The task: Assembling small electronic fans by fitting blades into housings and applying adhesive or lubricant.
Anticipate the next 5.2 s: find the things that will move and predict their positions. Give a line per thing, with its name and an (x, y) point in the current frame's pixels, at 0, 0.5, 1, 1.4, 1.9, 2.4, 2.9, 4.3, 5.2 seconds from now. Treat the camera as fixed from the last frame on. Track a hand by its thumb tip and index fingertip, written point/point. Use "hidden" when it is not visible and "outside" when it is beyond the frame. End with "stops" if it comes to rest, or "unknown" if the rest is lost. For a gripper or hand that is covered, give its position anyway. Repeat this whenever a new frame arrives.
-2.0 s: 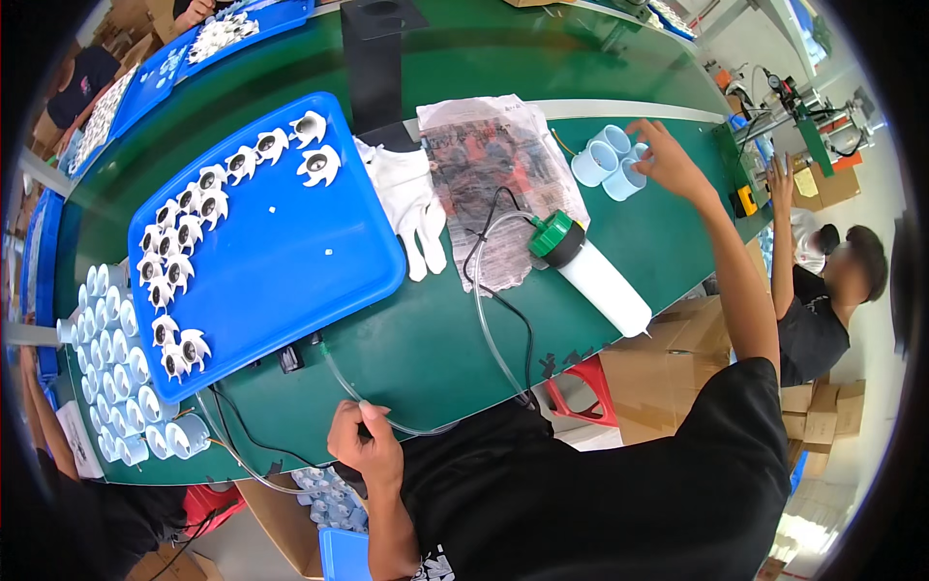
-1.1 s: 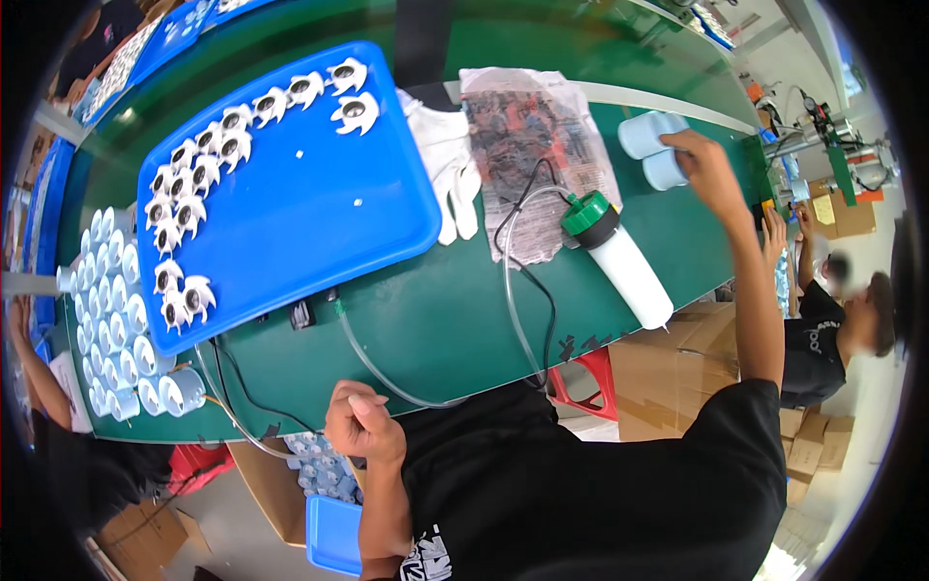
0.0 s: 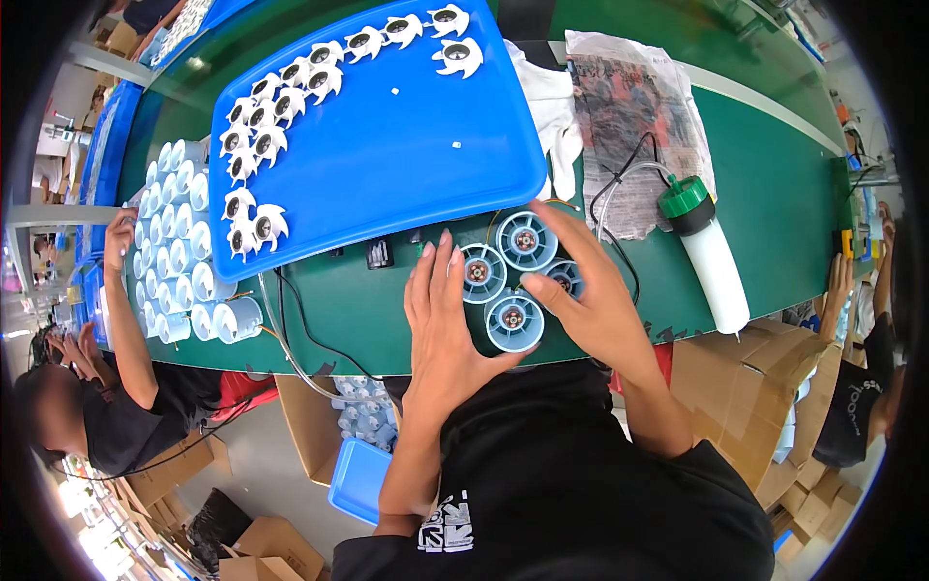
light blue fan housing: (514, 322) (494, 326) (505, 337) (503, 331) (494, 325) (505, 330) stops
light blue fan housing: (479, 273) (473, 268) (495, 268) (496, 260) (480, 257) (490, 271) (499, 269) (485, 271) (489, 268)
light blue fan housing: (563, 282) (543, 302) (559, 309) stops
white dispenser syringe with green cap: (707, 257) (707, 257) (713, 251) (726, 216) (786, 154) (686, 174) (685, 191) (664, 227) (641, 223)
left hand: (520, 339)/(452, 248) (516, 337)/(453, 246) (527, 343)/(468, 257) (518, 319)/(463, 248) (505, 325)/(452, 264) (556, 342)/(537, 279) (555, 330)/(541, 275) (461, 298)/(433, 254) (475, 286)/(464, 248)
right hand: (529, 273)/(543, 208) (530, 250)/(533, 224) (689, 218)/(723, 183) (698, 216)/(724, 170) (864, 151)/(824, 102) (825, 169)/(707, 57) (850, 230)/(718, 61) (827, 339)/(737, 119) (816, 327)/(681, 149)

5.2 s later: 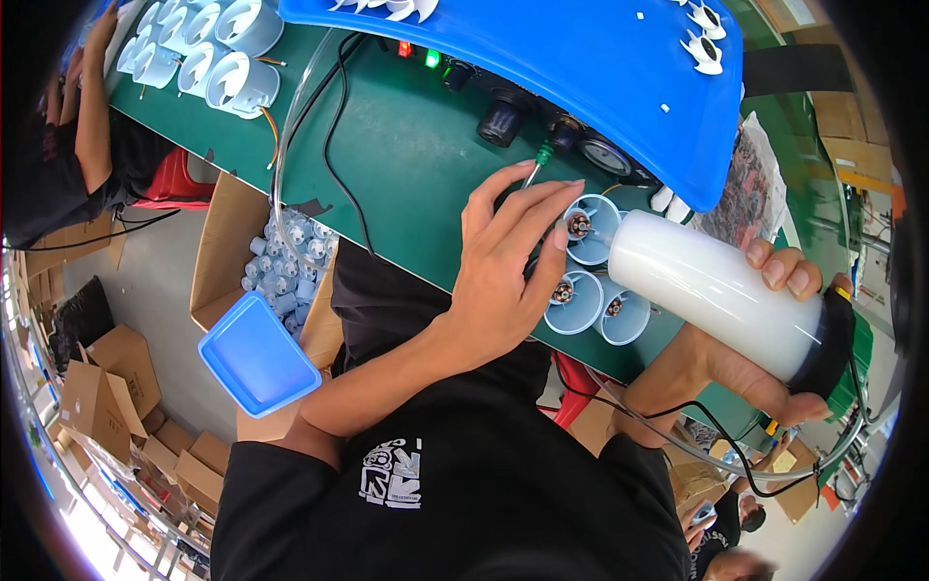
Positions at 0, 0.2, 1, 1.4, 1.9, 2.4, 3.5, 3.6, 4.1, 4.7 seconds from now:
white dispenser syringe with green cap: (730, 298) (736, 303) (714, 314) (715, 314) (762, 327) (756, 325) (747, 326) (748, 327) (809, 366) (813, 441)
right hand: (795, 462)/(818, 290) (800, 460)/(838, 296) (815, 432)/(828, 246) (814, 437)/(830, 247) (840, 413)/(852, 269) (834, 415)/(842, 271) (831, 433)/(843, 264) (830, 432)/(843, 262) (843, 430)/(861, 329) (727, 284)/(765, 284)

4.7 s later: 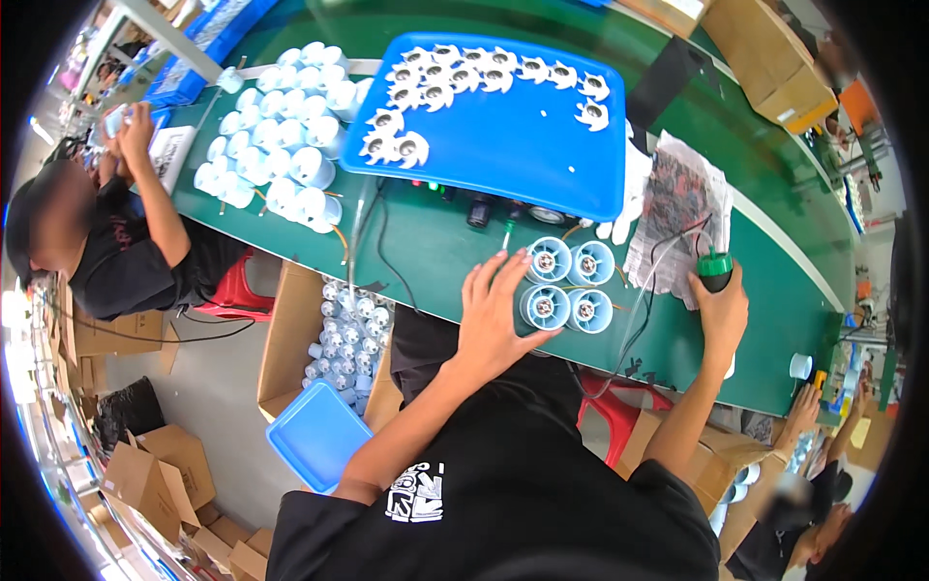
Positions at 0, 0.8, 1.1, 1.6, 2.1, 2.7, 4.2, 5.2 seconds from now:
light blue fan housing: (546, 306) (546, 306) (546, 306) (541, 314) (523, 316) (460, 312) (434, 236) (434, 236)
light blue fan housing: (547, 260) (547, 260) (547, 260) (547, 260) (547, 260) (547, 260) (547, 260) (515, 267)
white fan blade: (496, 80) (496, 80) (496, 80) (496, 80) (496, 78) (515, 124) (433, 234) (433, 234)
white fan blade: (592, 115) (592, 115) (592, 115) (592, 115) (592, 115) (592, 115) (590, 112) (553, 258)
left hand: (549, 330)/(525, 259) (554, 326)/(526, 277) (556, 325)/(533, 281) (552, 329)/(533, 287) (535, 343)/(527, 293) (484, 337)/(462, 285) (460, 277)/(437, 233) (530, 296)/(510, 240)
right hand: (695, 275)/(731, 260) (704, 285)/(742, 275) (704, 289)/(742, 281) (716, 297)/(756, 281) (522, 112)/(510, 95) (543, 161)/(545, 156) (590, 139)/(586, 124) (579, 259)/(578, 257)

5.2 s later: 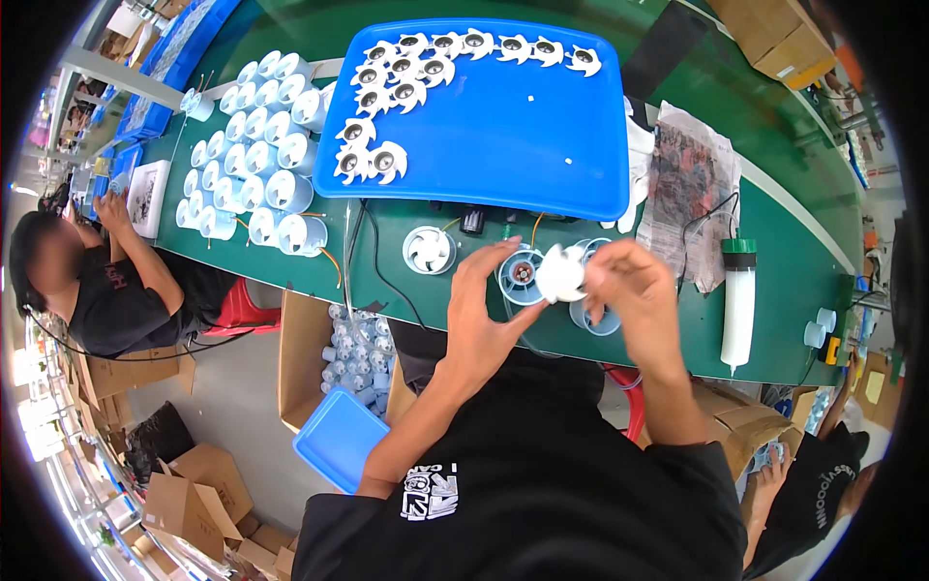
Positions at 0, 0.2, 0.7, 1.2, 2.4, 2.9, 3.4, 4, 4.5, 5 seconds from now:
light blue fan housing: (521, 276) (537, 286) (511, 315) (431, 302) (417, 293) stops
light blue fan housing: (594, 315) (594, 315) (594, 315) (594, 315) (594, 315) (594, 315) (594, 313) (580, 325) (534, 257) (534, 253)
white fan blade: (560, 273) (538, 286) (511, 314) (430, 303) (415, 293) stops
white fan blade: (514, 48) (514, 48) (514, 48) (514, 48) (515, 50) (559, 138) (608, 320) (579, 325) (534, 257) (537, 254)
left hand: (539, 299)/(513, 246) (547, 308)/(528, 255) (525, 337)/(498, 285) (457, 317)/(416, 277) (500, 307)/(512, 302) (519, 324)/(528, 311) (581, 344)/(582, 296) (560, 350)/(562, 303) (526, 289)/(519, 241) (555, 319)/(551, 292)
right hand: (588, 266)/(588, 262) (556, 280)/(559, 279) (561, 299)/(581, 326) (581, 312)/(580, 348) (518, 76)/(507, 64) (587, 187)/(593, 183) (621, 329)/(620, 325) (631, 310)/(636, 337) (621, 173)/(631, 201) (556, 74)/(552, 67)

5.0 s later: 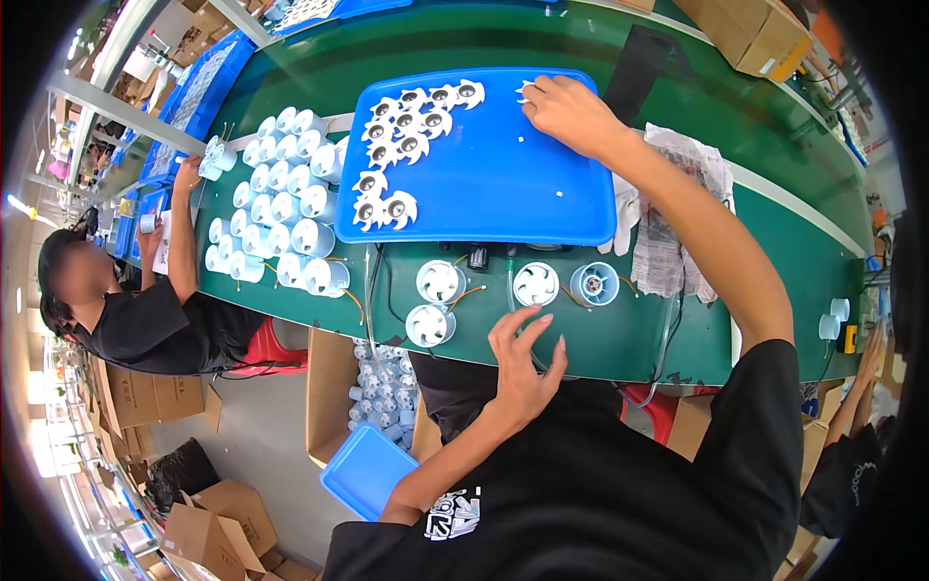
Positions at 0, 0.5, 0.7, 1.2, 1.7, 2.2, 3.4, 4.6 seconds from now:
light blue fan housing: (430, 324) (430, 324) (430, 324) (430, 324) (430, 324) (430, 324) (429, 325) (251, 226)
light blue fan housing: (594, 285) (594, 285) (594, 288) (594, 290) (596, 287) (611, 306) (476, 318) (276, 226)
white fan blade: (528, 93) (601, 189) (633, 276) (597, 287) (598, 285) (615, 299) (472, 324) hidden
left hand: (560, 342)/(552, 317) (594, 319)/(582, 266) (592, 314)/(583, 266) (588, 317)/(579, 271) (588, 319)/(582, 267) (425, 357)/(393, 329) (466, 328)/(437, 324) (251, 236)/(243, 241)
right hand: (542, 113)/(538, 107) (621, 241)/(625, 228) (647, 287)/(648, 280) (626, 278)/(630, 274) (625, 284)/(626, 299) (612, 333)/(621, 323) (511, 327)/(516, 297) (539, 338)/(538, 325)

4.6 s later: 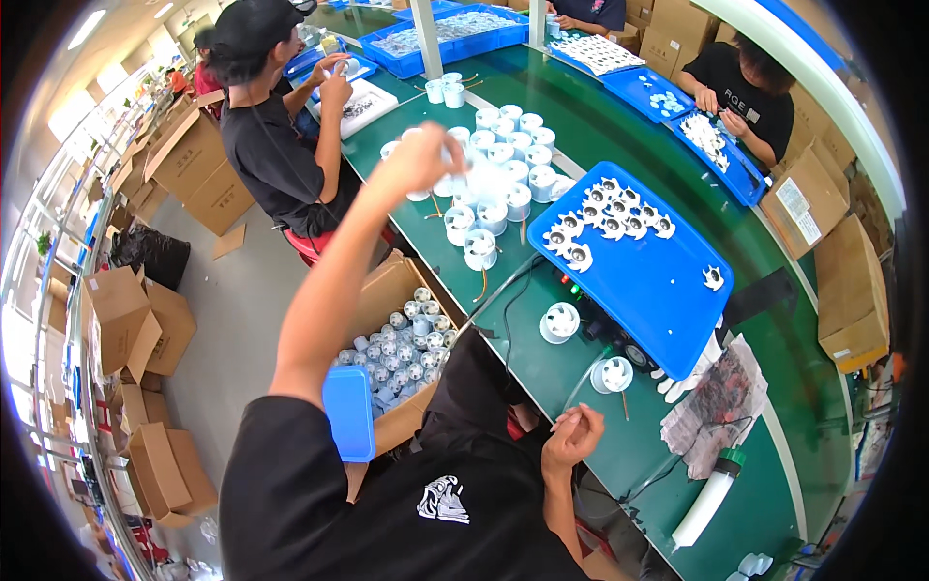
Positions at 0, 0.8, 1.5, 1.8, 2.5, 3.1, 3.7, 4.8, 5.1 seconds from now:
light blue fan housing: (560, 322) (560, 322) (561, 340) (571, 342) (364, 195) hidden hidden hidden hidden
light blue fan housing: (472, 167) (452, 120) hidden hidden hidden hidden hidden hidden hidden
light blue fan housing: (613, 375) (613, 375) (590, 377) (565, 376) (376, 222) hidden hidden hidden hidden
white fan blade: (562, 320) (562, 320) (562, 338) (571, 341) (364, 192) hidden hidden hidden hidden
white fan blade: (617, 373) (617, 373) (591, 375) (566, 375) (372, 216) hidden hidden hidden hidden
bunch of light blue fan housings: (752, 566) (752, 566) (752, 566) (752, 566) (752, 566) (752, 566) (752, 566) (743, 551) (796, 476)
left hand: (467, 173)/(454, 170) (462, 110)/(450, 111) (554, 361)/(549, 347) (556, 371)/(559, 354) (369, 212)/(362, 206) (384, 176)/(363, 162) (386, 177)/(363, 169) (371, 207)/(365, 193) (380, 215)/(372, 200)
right hand: (573, 416)/(582, 406) (558, 416)/(557, 408) (572, 400)/(583, 397) (551, 401)/(561, 392) (586, 414)/(588, 403) (577, 409)/(579, 402) (577, 416)/(586, 400) (745, 554)/(753, 552) (793, 490)/(802, 481)

